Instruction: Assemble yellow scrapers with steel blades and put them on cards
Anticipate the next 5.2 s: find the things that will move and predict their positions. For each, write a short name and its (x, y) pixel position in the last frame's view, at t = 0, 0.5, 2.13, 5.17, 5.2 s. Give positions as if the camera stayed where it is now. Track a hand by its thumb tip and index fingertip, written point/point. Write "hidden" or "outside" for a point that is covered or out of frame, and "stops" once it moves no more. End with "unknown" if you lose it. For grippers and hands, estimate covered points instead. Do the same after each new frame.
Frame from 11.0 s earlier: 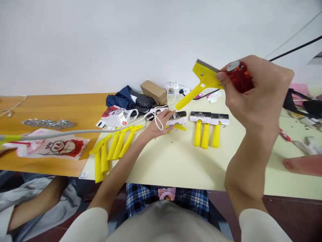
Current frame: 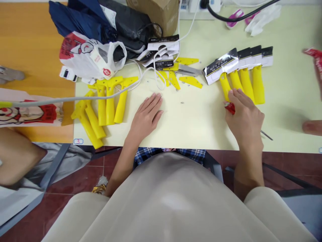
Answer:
red-handled screwdriver: (232, 110) (210, 120) (262, 117) hidden hidden
left hand: (161, 114)/(165, 98) (161, 104)/(160, 100) (178, 91)/(176, 90) (181, 91)/(182, 90) (181, 92)/(182, 90)
right hand: (230, 105)/(225, 92) (207, 114)/(204, 110) (245, 102)/(241, 105) unknown

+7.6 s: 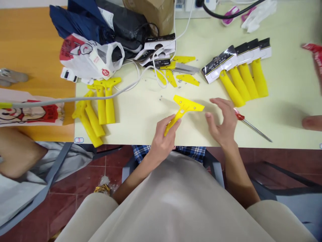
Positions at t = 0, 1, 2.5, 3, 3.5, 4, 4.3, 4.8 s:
yellow scraper handle: (179, 114) (206, 69) (191, 81) (201, 77) (205, 66) (196, 75) stops
steel blade: (187, 68) (187, 68) (187, 68) (187, 68) (187, 68) (184, 71) (181, 72) (186, 68)
left hand: (174, 130)/(183, 120) (186, 93)/(181, 86) (179, 89)/(177, 87) (181, 89)/(182, 72) (176, 85)/(180, 69) (175, 83)/(181, 74) (175, 84)/(182, 75) (174, 89)/(184, 76)
right hand: (206, 115)/(211, 101) (200, 57)/(193, 68) (200, 62)/(177, 87) (197, 51)/(198, 67) (195, 73)/(198, 67) (187, 81)/(189, 73) (188, 80)/(189, 73) (188, 81)/(193, 72)

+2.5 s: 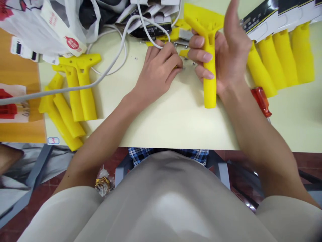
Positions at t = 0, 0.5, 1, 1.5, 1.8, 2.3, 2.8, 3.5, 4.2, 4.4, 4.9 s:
yellow scraper handle: (209, 50) (229, 41) (229, 28) (211, 49) (207, 50) (208, 51) (224, 28) (218, 54) (191, 66) (187, 69) (184, 79)
yellow plastic clamp plate: hidden hidden hidden hidden hidden (178, 31) (176, 37) (155, 19) (153, 15) (159, 16) (177, 50)
steel blade: (185, 35) (185, 35) (185, 35) (192, 39) (189, 42) (195, 36) (201, 45) stops
left hand: (184, 71)/(181, 69) (187, 71)/(190, 43) (180, 62)/(188, 34) (179, 59)/(189, 44) (178, 61)/(189, 48) (177, 71)/(193, 47) (180, 64)/(193, 31) (139, 34)/(155, 28) (155, 30)/(147, 1) (161, 45)/(156, 7) (175, 58)/(185, 33)
right hand: (235, 1)/(182, 65) outside/(222, 24) (209, 43)/(214, 35) (196, 58)/(198, 47) (198, 58)/(198, 48) (197, 60)/(205, 45) (218, 21)/(216, 8) (183, 21)/(190, 45) (174, 35)/(184, 51) (171, 44)/(179, 59) (177, 35)/(176, 65)

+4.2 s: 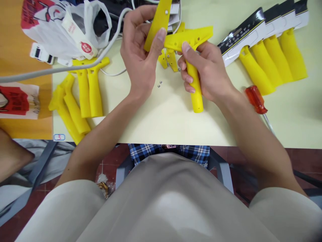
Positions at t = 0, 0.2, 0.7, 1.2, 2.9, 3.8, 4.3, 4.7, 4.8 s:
yellow scraper handle: (191, 62) (187, 65) (185, 75) (187, 76) (222, 47) (215, 56) (193, 77) stops
yellow plastic clamp plate: (159, 24) (164, 25) (178, 52) (180, 53) (230, 16) (215, 28) (183, 59) stops
steel blade: (198, 47) (198, 47) (198, 47) (198, 47) (195, 45) (188, 41) (183, 38) (184, 48) (182, 49)
left hand: (160, 35)/(154, 13) (165, 48)/(161, 18) (177, 59)/(185, 38) (180, 68)/(185, 42) (181, 63)/(192, 38) unknown
right hand: (177, 37)/(184, 52) (174, 44)/(180, 60) (179, 38)/(177, 65) (184, 36)/(181, 68) (232, 15)/(224, 27) (222, 10)/(204, 41) (180, 63)/(185, 72) (179, 60)/(182, 70) (177, 64)/(182, 69)

